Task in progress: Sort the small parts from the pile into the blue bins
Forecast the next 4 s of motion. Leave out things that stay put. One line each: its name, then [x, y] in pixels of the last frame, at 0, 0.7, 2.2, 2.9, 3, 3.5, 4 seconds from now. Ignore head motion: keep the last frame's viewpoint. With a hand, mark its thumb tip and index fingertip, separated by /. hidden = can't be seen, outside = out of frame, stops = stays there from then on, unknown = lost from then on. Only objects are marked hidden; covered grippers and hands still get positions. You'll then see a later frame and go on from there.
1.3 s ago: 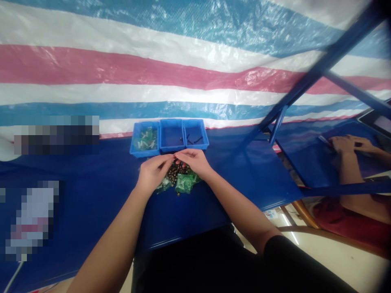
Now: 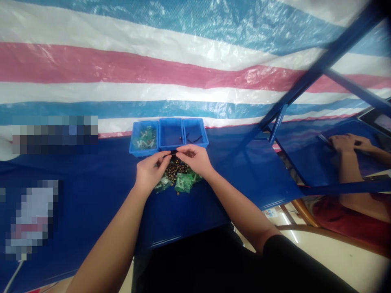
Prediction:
small black plastic part: [173, 152] [195, 141] hidden hidden hidden hidden hidden
left hand: [169, 158]/[169, 152] [166, 158]/[168, 153] [173, 162]/[175, 159] stops
right hand: [177, 155]/[176, 151] [200, 137]/[201, 136] [181, 160]/[175, 158] [176, 160]/[173, 156] stops

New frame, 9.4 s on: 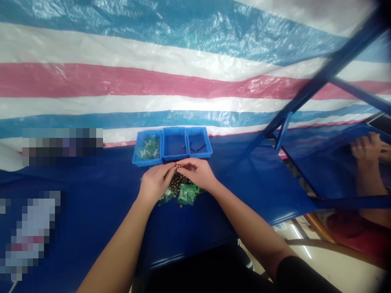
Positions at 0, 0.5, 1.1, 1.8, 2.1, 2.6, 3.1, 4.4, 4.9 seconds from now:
small black and brass connector: [177, 165] [177, 165] [178, 165] [177, 167] [180, 169] [172, 143] stops
right hand: [178, 170]/[176, 164] [178, 169]/[176, 164] [180, 169]/[177, 164] [178, 170]/[181, 168] [179, 168]/[181, 167] [187, 163]/[182, 161] [181, 172]/[177, 170] [180, 169]/[177, 165] [179, 168]/[177, 163]

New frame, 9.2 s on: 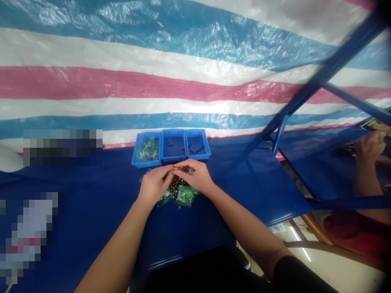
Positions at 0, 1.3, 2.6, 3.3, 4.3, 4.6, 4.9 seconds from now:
small black and brass connector: [175, 168] [177, 165] [174, 147] stops

